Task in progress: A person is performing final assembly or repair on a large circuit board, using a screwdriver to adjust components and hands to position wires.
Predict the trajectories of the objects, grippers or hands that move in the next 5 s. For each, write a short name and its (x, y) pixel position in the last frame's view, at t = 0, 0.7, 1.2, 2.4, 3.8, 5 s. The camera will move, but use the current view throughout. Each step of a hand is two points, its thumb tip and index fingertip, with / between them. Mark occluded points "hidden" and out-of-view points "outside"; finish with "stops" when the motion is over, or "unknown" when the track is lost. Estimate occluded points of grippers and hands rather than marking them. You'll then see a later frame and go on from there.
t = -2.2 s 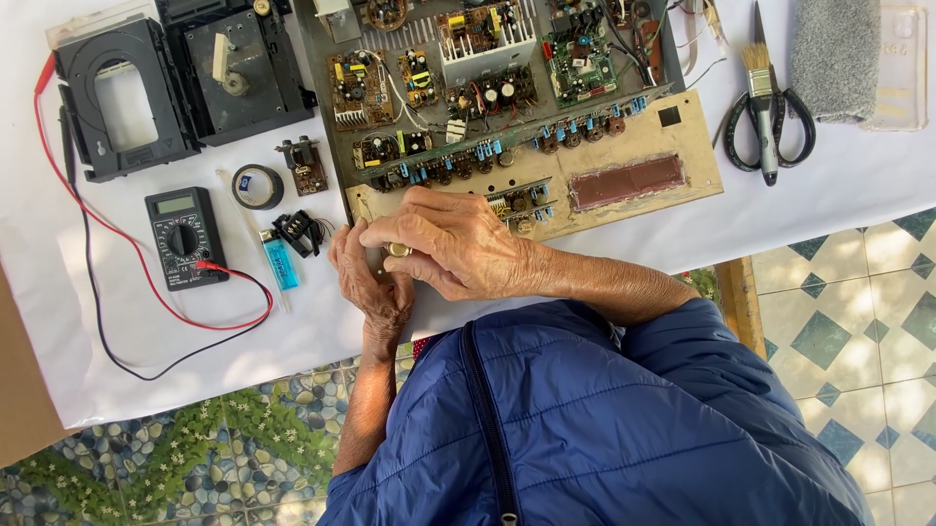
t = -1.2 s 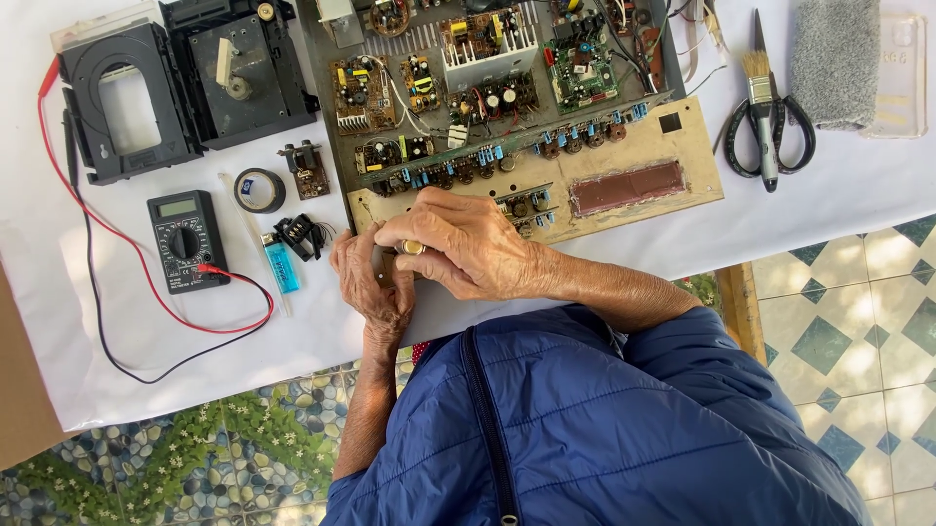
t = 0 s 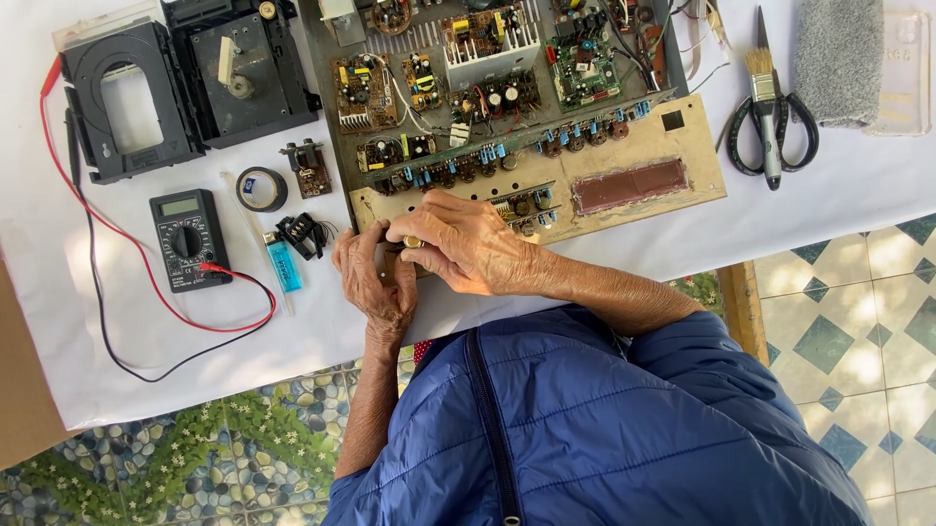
clear tester screwdriver with brass cap: (409, 243) (392, 255) (395, 255) (376, 271) (428, 272) (570, 241)
left hand: (404, 250)/(378, 223) (408, 254)/(357, 223) (415, 268)/(357, 226) (396, 279)/(348, 228) (383, 278)/(372, 224) (394, 261)/(368, 222)
right hand: (401, 248)/(392, 231) (379, 267)/(377, 249) (381, 269)/(376, 250) (366, 283)/(371, 262) (417, 277)/(407, 259) (556, 246)/(552, 222)

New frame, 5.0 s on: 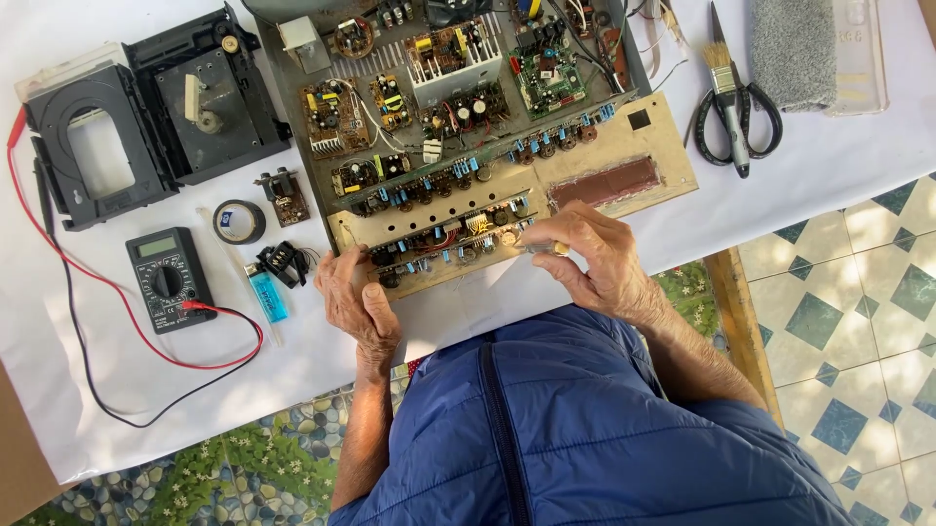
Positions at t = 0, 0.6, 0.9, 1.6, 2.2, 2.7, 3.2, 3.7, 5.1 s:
clear tester screwdriver with brass cap: (544, 248) (565, 229) (585, 215) (613, 183) (627, 168) (610, 165) (602, 164) (572, 177) (564, 155)
right hand: (531, 254)/(524, 231) (553, 229)/(551, 206) (571, 216)/(570, 192) (606, 178)/(612, 161) (622, 159)/(628, 141) (601, 159)/(608, 142) (594, 160)/(602, 142) (563, 173)/(566, 155) (555, 155)/(561, 137)

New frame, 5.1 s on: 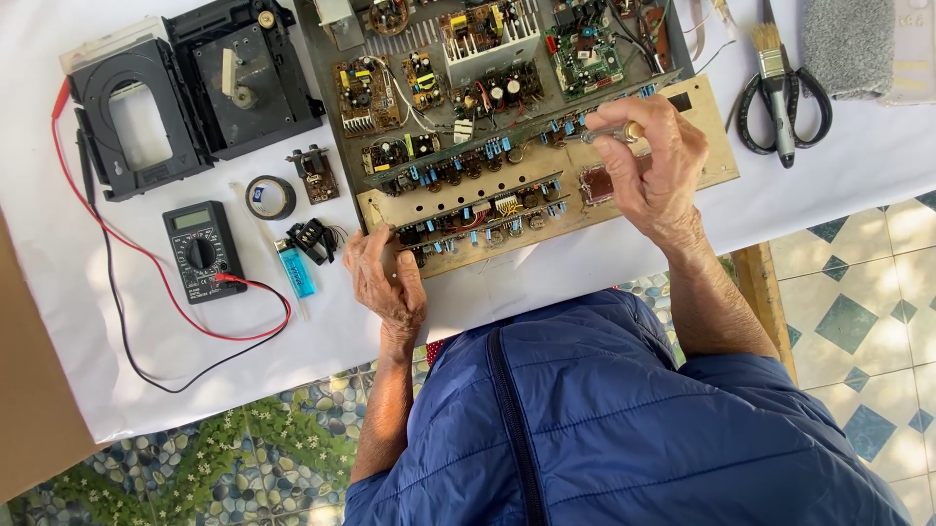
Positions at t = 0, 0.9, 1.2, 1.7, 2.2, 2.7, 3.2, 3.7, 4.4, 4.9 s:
clear tester screwdriver with brass cap: (607, 134) (587, 135) (601, 135) (535, 155) (528, 152) (513, 172) (506, 172) (502, 166) (576, 153) (576, 149)
right hand: (598, 134)/(605, 115) (582, 130)/(577, 117) (597, 136)/(594, 115) (520, 157)/(515, 137) (520, 154)/(511, 136) (507, 171)/(499, 158) (493, 176)/(488, 156) (492, 171)/(485, 154) (583, 151)/(584, 141) (581, 149)/(582, 139)

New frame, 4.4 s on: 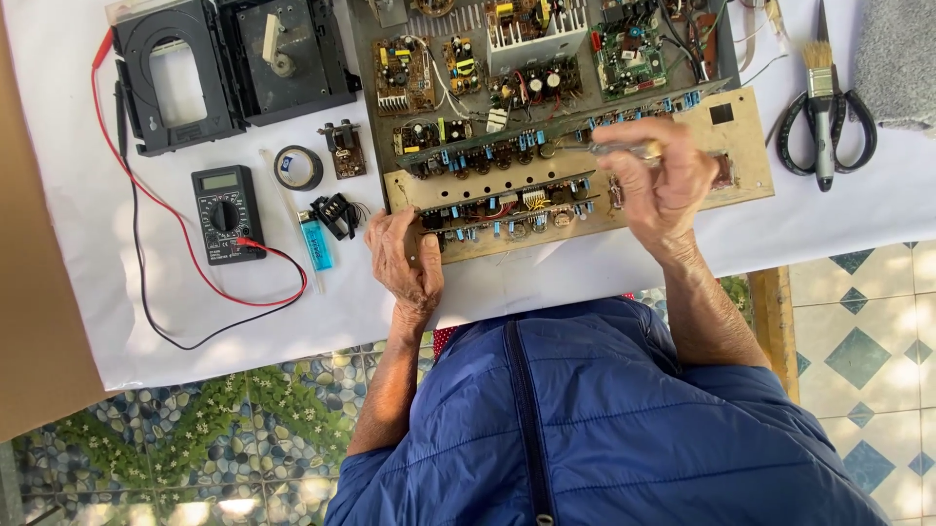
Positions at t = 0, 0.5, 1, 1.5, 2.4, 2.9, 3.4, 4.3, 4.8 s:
clear tester screwdriver with brass cap: (611, 149) (612, 145) (618, 171) (626, 159) (629, 162) (634, 171) (517, 197) (498, 179) (495, 189)
left hand: (430, 239)/(414, 211) (430, 244)/(411, 212) (525, 186)/(532, 155) (538, 158)/(529, 162) (526, 161)/(537, 157) (507, 143)/(525, 142) (422, 170)/(431, 140) (376, 187)/(382, 179) (378, 193)/(389, 181)
right hand: (619, 148)/(621, 138) (618, 145)/(619, 136) (629, 180)/(632, 171) (646, 173)/(650, 163) (650, 165)/(653, 158) (655, 172)/(657, 163) (529, 210)/(525, 193) (497, 185)/(492, 172) (488, 195)/(485, 178)

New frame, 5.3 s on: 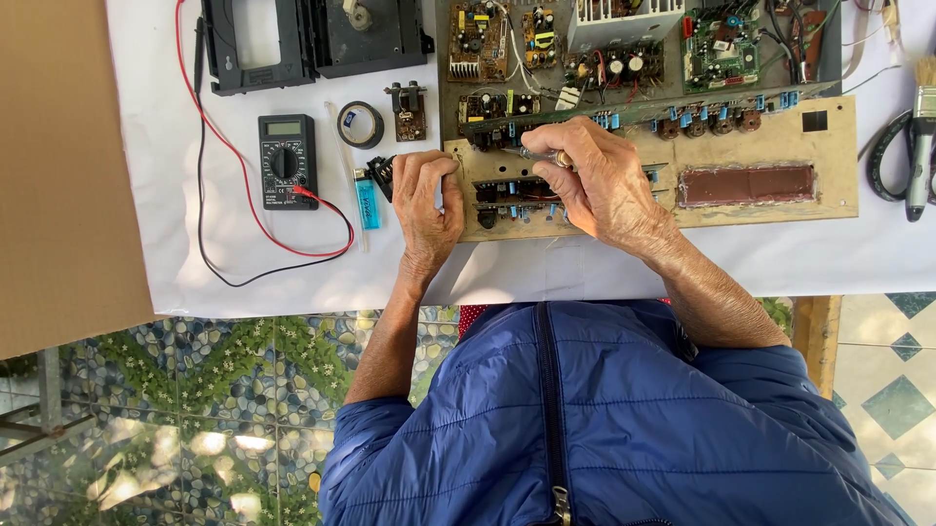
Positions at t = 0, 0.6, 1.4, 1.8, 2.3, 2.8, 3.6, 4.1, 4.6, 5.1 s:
clear tester screwdriver with brass cap: (546, 155) (538, 161) (631, 159) (694, 164) (695, 158) (707, 165) (738, 156) (749, 155) (749, 164) (745, 179)
left hand: (446, 169)/(458, 170) (457, 175)/(469, 167) (466, 179)/(473, 168) (471, 187)/(473, 174) (470, 187)/(470, 178) stops
right hand: (533, 162)/(530, 142) (528, 166)/(520, 149) (627, 164)/(629, 143) (695, 161)/(702, 147) (690, 161)/(697, 150) (695, 164)/(707, 154) (745, 179)/(731, 155) (757, 170)/(748, 154) (746, 166)/(754, 153) (760, 181)/(773, 168)

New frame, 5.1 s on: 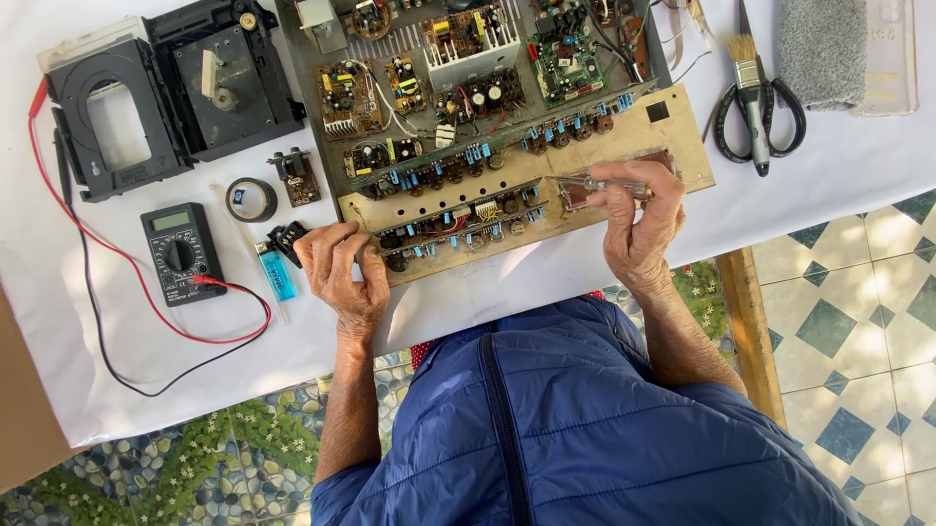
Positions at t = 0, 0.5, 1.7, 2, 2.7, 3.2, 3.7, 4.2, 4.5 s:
clear tester screwdriver with brass cap: (604, 184) (583, 190) (617, 201) (623, 200) (623, 195) (628, 197) (613, 196) (596, 200) (583, 207)
left hand: (369, 242)/(372, 240) (370, 243)/(372, 240) (365, 254)/(368, 233) (418, 277)/(384, 238) (432, 277)/(389, 247) (437, 275)/(389, 246) stops
right hand: (616, 184)/(623, 170) (586, 192)/(595, 185) (614, 206)/(625, 196) (622, 208)/(634, 192) (629, 203)/(641, 183) (624, 200)/(638, 184) (616, 197)/(626, 182) (605, 206)/(607, 187) (577, 212)/(584, 193)

